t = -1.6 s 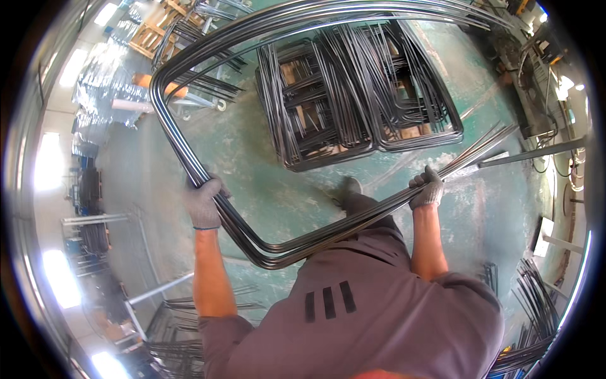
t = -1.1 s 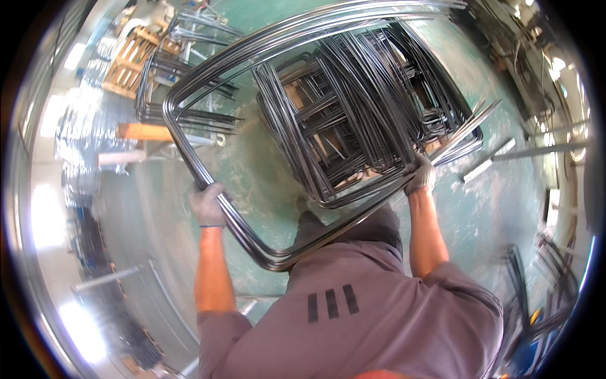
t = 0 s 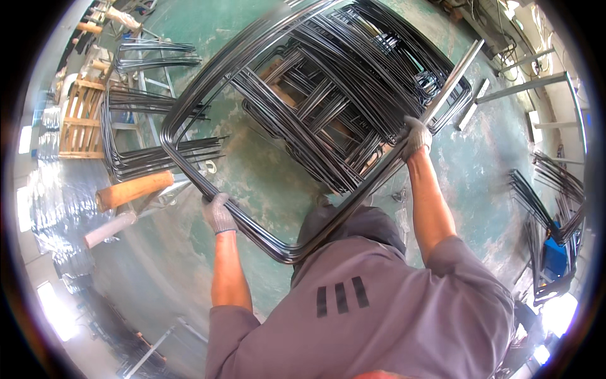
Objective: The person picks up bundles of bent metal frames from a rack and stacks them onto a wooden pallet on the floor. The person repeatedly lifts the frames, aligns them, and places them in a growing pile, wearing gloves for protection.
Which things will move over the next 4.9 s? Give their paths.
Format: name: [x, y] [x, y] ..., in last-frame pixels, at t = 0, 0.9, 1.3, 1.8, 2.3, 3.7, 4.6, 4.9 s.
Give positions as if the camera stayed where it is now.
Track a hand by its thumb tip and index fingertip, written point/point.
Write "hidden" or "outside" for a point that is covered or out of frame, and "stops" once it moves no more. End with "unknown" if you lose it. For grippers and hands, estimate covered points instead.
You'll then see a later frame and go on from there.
bundle of U-shaped metal frames: [213, 194] [210, 116] [234, 106] [243, 115] [241, 117] hidden hidden hidden
left hand: [224, 194]/[217, 189] [214, 109]/[210, 108] [236, 102]/[232, 102] [245, 115]/[243, 114] [246, 144]/[244, 146] [486, 217]/[481, 212] [577, 200]/[572, 203] [581, 205]/[579, 210]
right hand: [407, 116]/[407, 123] [331, 63]/[332, 66] [337, 63]/[339, 66] [328, 82]/[333, 86] [305, 109]/[324, 116] [480, 267]/[478, 268] [568, 238]/[570, 241] [573, 224]/[576, 224]

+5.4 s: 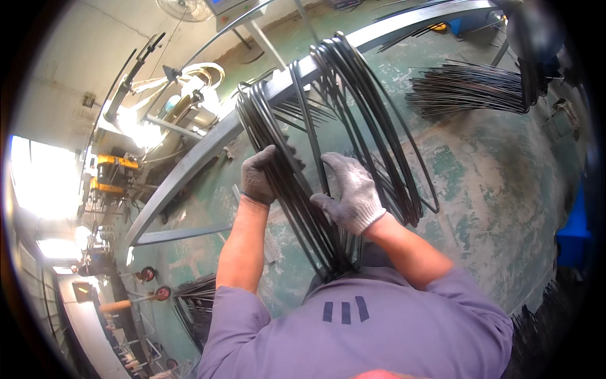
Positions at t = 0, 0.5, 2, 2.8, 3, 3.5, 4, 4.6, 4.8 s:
bundle of U-shaped metal frames: [289, 185] [284, 207] [222, 223] outside outside outside outside outside outside
left hand: [269, 148]/[289, 141] [253, 176]/[282, 158] [231, 210]/[249, 188] outside outside outside outside outside outside
right hand: [321, 196]/[331, 156] [309, 211]/[315, 191] [310, 228]/[304, 233] [245, 257]/[243, 258] [249, 294]/[251, 296] [242, 353]/[242, 355] [240, 372]/[243, 374] [254, 362]/[256, 365] [255, 354]/[257, 356]

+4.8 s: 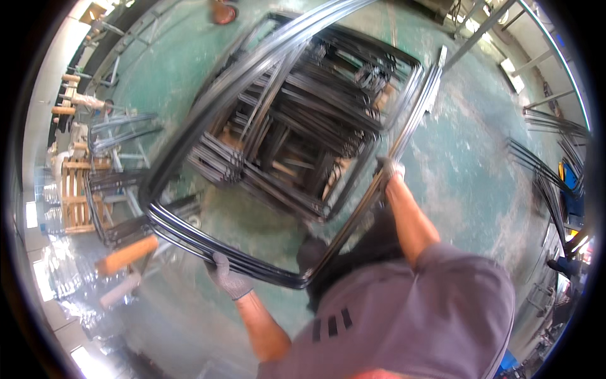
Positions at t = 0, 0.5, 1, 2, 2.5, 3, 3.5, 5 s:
bundle of U-shaped metal frames: [218, 254] [250, 231] [268, 215] [389, 117] [389, 117] hidden hidden hidden
bundle of U-shaped metal frames: [586, 160] [586, 160] [586, 160] [586, 160] [586, 160] hidden [579, 147] hidden
left hand: [215, 254]/[213, 245] [250, 219]/[242, 219] [271, 213]/[264, 213] [381, 183]/[372, 177] [490, 137]/[482, 133] [547, 110]/[543, 111] [576, 122]/[576, 131] unknown
right hand: [377, 153]/[380, 158] [360, 147]/[363, 150] [362, 153]/[366, 156] [464, 217]/[467, 220] [548, 187]/[553, 192] unknown

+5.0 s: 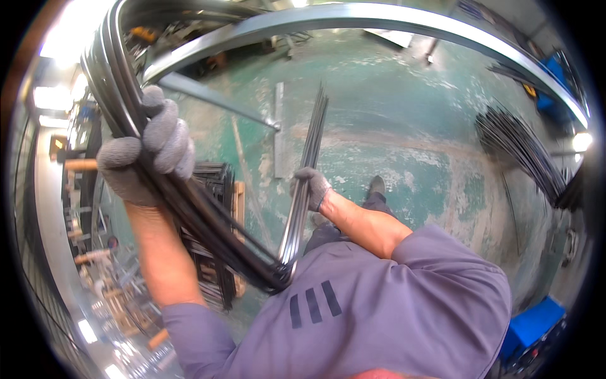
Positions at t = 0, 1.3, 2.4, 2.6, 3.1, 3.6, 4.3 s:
bundle of U-shaped metal frames: [175, 188] [102, 202] [114, 157] [120, 153] [136, 145] [151, 156] [164, 160]
left hand: [128, 144]/[163, 88] [72, 174]/[76, 155] [84, 193]/[98, 186] [98, 189]/[113, 192] [155, 175]/[157, 180] [174, 173]/[176, 175] [183, 173]/[189, 175]
right hand: [298, 172]/[299, 176] [181, 176]/[179, 178] [129, 128]/[131, 126] [123, 135]/[123, 132] [119, 169]/[119, 168] [140, 191]/[140, 192] [157, 195]/[155, 195]

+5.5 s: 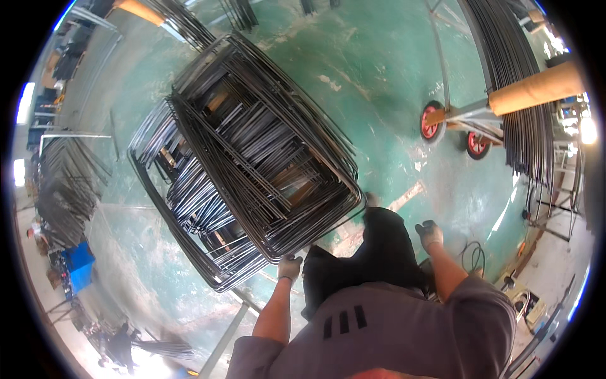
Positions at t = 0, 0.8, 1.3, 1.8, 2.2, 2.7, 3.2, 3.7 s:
single U-shaped metal frame: hidden hidden [310, 104] [308, 112] [309, 112] [312, 118] [309, 108] [317, 114]
left hand: [298, 258]/[293, 256] [384, 216]/[374, 216] [388, 211]/[389, 217] [394, 197]/[394, 202] [392, 197]/[391, 200] [392, 194]/[388, 195] [393, 195]/[390, 198] [393, 200]/[389, 204]
right hand: [417, 225]/[424, 223] [390, 141]/[392, 138] [315, 107]/[322, 106] [325, 122]/[324, 121] [309, 120]/[313, 115] [311, 125]/[314, 124] [315, 114]/[317, 113] [330, 117]/[333, 117]

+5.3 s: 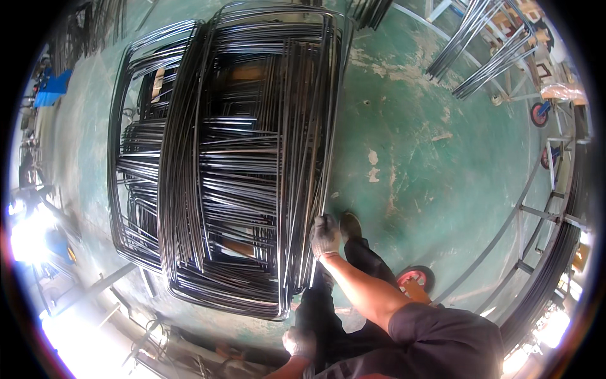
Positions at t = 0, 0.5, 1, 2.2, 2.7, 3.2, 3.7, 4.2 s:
single U-shaped metal frame: [331, 152] [327, 174] [319, 194] [320, 197] [320, 197] hidden hidden hidden
left hand: [308, 331]/[302, 333] [309, 334]/[306, 335] [309, 335]/[306, 337] [314, 333]/[311, 335] [314, 333]/[311, 335] [325, 332]/[321, 333] [330, 357]/[326, 353] outside
right hand: [318, 216]/[318, 220] [314, 219]/[325, 211] [310, 205]/[315, 197] [315, 209]/[326, 200] [318, 210]/[326, 202] [361, 246]/[367, 238] [396, 259]/[404, 253] [283, 338]/[288, 331]

